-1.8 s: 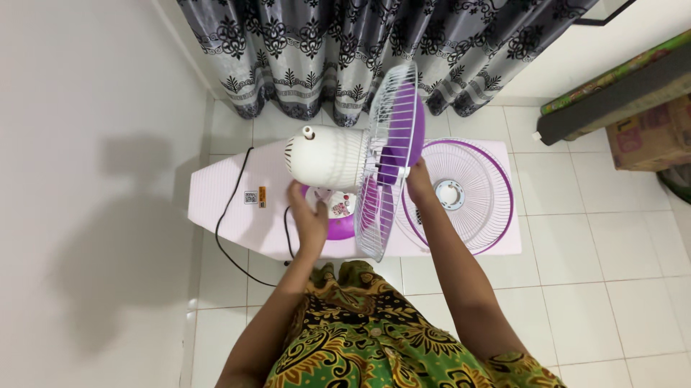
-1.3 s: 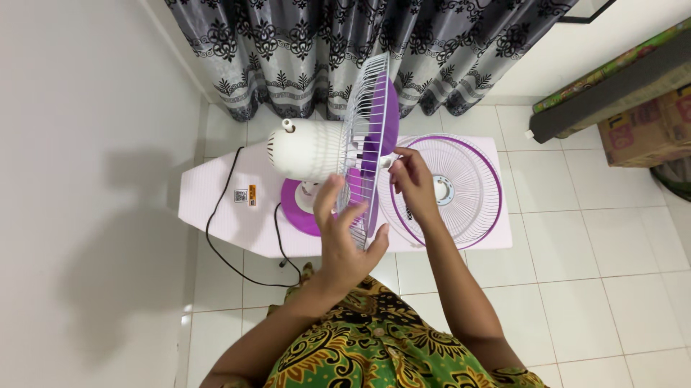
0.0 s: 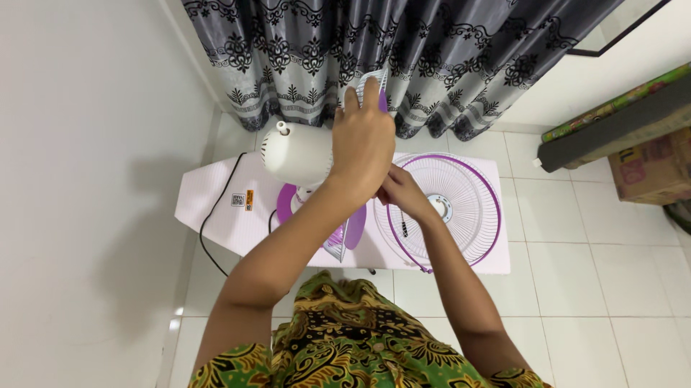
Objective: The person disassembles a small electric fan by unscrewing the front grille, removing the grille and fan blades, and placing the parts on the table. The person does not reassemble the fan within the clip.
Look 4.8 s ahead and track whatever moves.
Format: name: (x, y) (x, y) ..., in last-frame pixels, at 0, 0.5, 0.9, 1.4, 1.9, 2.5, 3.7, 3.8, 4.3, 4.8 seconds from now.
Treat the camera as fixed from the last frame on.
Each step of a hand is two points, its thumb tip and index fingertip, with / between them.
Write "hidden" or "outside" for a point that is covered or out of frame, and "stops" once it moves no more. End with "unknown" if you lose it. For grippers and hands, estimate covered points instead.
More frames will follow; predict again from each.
white and purple table fan with rear grille: (320, 164) (319, 160) (321, 158) (320, 155) (319, 151) (316, 146) (319, 155) (318, 156) (309, 155) (307, 149)
purple three-blade propeller: (356, 221) (356, 227) (354, 230) (385, 123) (385, 124) (386, 126) stops
left hand: (380, 128)/(377, 126) (377, 140)/(376, 134) (380, 144)/(377, 141) (379, 150)/(376, 146) (377, 152)/(373, 149) (380, 154)/(375, 149) (380, 159)/(372, 153) (380, 159)/(372, 151) (381, 162)/(374, 154) (376, 160)/(371, 157)
right hand: (378, 169)/(373, 179) (379, 180)/(378, 185) (378, 184)/(381, 183) (367, 182)/(373, 178) (370, 182)/(374, 190) (379, 191)/(383, 175) (374, 194)/(380, 191) (377, 191)/(378, 195) (373, 198)/(381, 187) (383, 182)/(379, 204)

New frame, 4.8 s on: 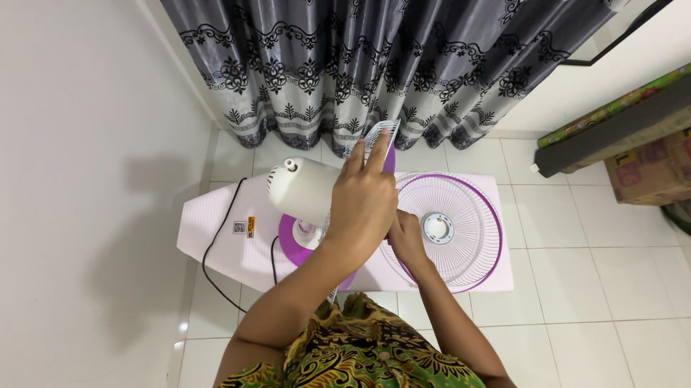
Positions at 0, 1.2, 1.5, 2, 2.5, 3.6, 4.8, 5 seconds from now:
right hand: (389, 208)/(385, 229) (377, 229)/(385, 212) (384, 217)/(383, 218) (379, 228)/(386, 211) (391, 210)/(388, 227) (386, 233)/(391, 217) (394, 218)/(393, 226) (389, 230)/(393, 218)

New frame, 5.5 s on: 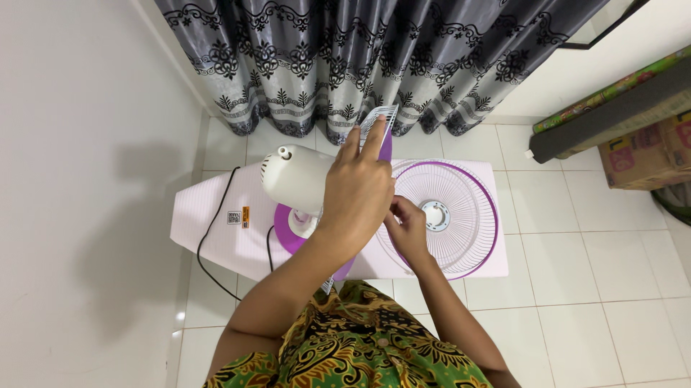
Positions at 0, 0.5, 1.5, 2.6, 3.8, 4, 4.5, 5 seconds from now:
purple three-blade propeller: (387, 149) (387, 149) (387, 149) (390, 149) (388, 147) (388, 146) (388, 147) (365, 195)
left hand: (382, 180)/(375, 179) (383, 179)/(376, 177) (383, 179)/(376, 176) (386, 179)/(380, 176) (383, 177)/(378, 175) (382, 175)/(377, 173) (389, 177)/(379, 174) (398, 187)/(388, 155)
right hand: (381, 209)/(381, 205) (377, 219)/(382, 202) (377, 218)/(382, 202) (387, 206)/(383, 208) (394, 194)/(383, 214) (385, 214)/(388, 199) (389, 205)/(386, 202) (382, 211)/(386, 198)

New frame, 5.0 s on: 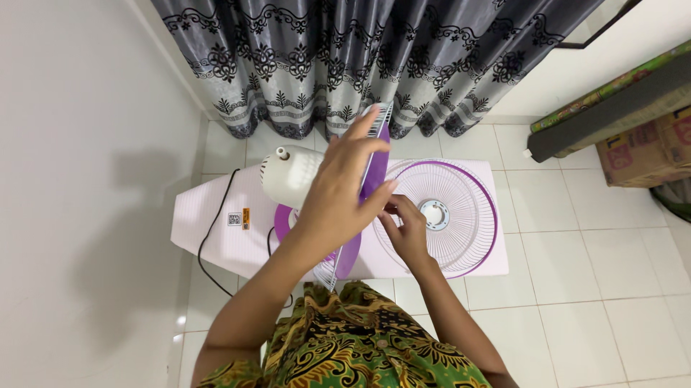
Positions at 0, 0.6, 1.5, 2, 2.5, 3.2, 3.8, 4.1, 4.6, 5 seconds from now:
white and purple table fan with rear grille: (306, 183) (315, 185) (318, 183) (327, 185) (327, 185) (327, 185) (327, 185) (327, 185) (327, 185) (303, 187)
purple three-blade propeller: (371, 180) (371, 180) (371, 180) (371, 180) (371, 180) (371, 180) (371, 180) (371, 180) (371, 180) (363, 201)
white blade retaining cap: hidden (373, 203) (381, 204) (426, 217) (479, 223) (436, 228) (431, 239) stops
left hand: (393, 187)/(383, 155) (345, 247)/(354, 221) (344, 247)/(354, 221) (345, 251)/(341, 216) (435, 295)/(447, 285) (402, 235)/(380, 210) (395, 235)/(375, 208) (427, 250)/(412, 214) (361, 252)/(346, 216) (352, 232)/(330, 177)
right hand: (379, 211)/(383, 198) (371, 214)/(377, 194) (385, 217)/(388, 198) (425, 224)/(425, 207) (475, 231)/(473, 214) (433, 230)/(441, 219) (429, 240)/(434, 227) (426, 224)/(429, 218) (365, 216)/(380, 177) (346, 210)/(377, 167)

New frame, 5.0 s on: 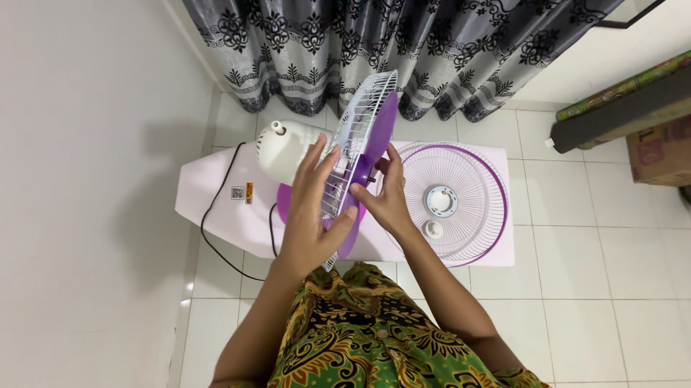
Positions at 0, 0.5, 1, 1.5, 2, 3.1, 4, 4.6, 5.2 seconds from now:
white and purple table fan with rear grille: (304, 157) (312, 160) (315, 159) (319, 159) (307, 160) (320, 168) (323, 158) stops
purple three-blade propeller: (362, 172) (364, 174) (369, 175) (369, 177) (364, 176) (403, 169) (463, 208) (492, 212) (474, 229)
left hand: (353, 209)/(334, 148) (362, 227)/(337, 147) (353, 215)/(347, 149) (353, 215)/(348, 151) (354, 214)/(352, 150) (391, 168)/(388, 156) (399, 134)/(408, 103) (442, 254)/(450, 223) (409, 218)/(412, 211)
right hand: (351, 187)/(387, 144) (360, 180)/(378, 142) (366, 181)/(373, 150) (364, 191)/(378, 150) (359, 193)/(368, 152) (378, 200)/(380, 179) (467, 210)/(451, 181) (466, 205)/(524, 183) (504, 224)/(509, 215)

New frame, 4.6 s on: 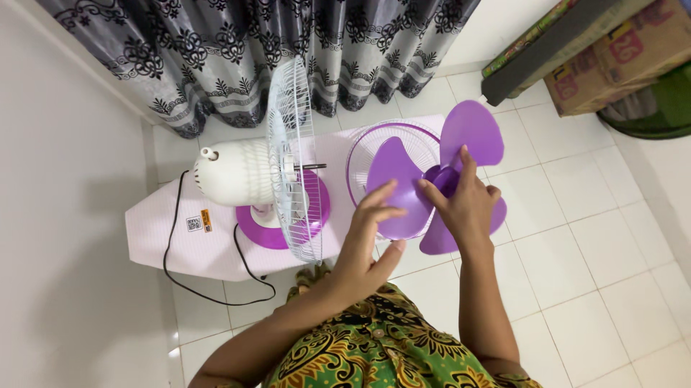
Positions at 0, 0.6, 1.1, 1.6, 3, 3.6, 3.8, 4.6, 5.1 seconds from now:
white and purple table fan with rear grille: (268, 178) (268, 178) (268, 178) (268, 178) (268, 178) (268, 178) (268, 178) (220, 180) (216, 182)
purple three-blade propeller: (439, 185) (430, 205) (411, 187) (409, 179) (384, 176) (381, 180) (374, 185) stops
left hand: (400, 241)/(399, 209) (368, 209)/(370, 201) (352, 206)/(354, 197) (358, 194)/(358, 187) (368, 177)/(353, 181) (354, 267)/(360, 240) (280, 234)/(241, 188) (293, 212)/(252, 148) (291, 215)/(250, 153)
right hand: (416, 185)/(463, 150) (455, 193)/(459, 183) (470, 213)/(466, 206) (457, 198)/(454, 191) (420, 188)/(429, 176) (376, 176)/(380, 161) (331, 183)/(332, 158) (282, 172)/(281, 157) (278, 179)/(278, 156)

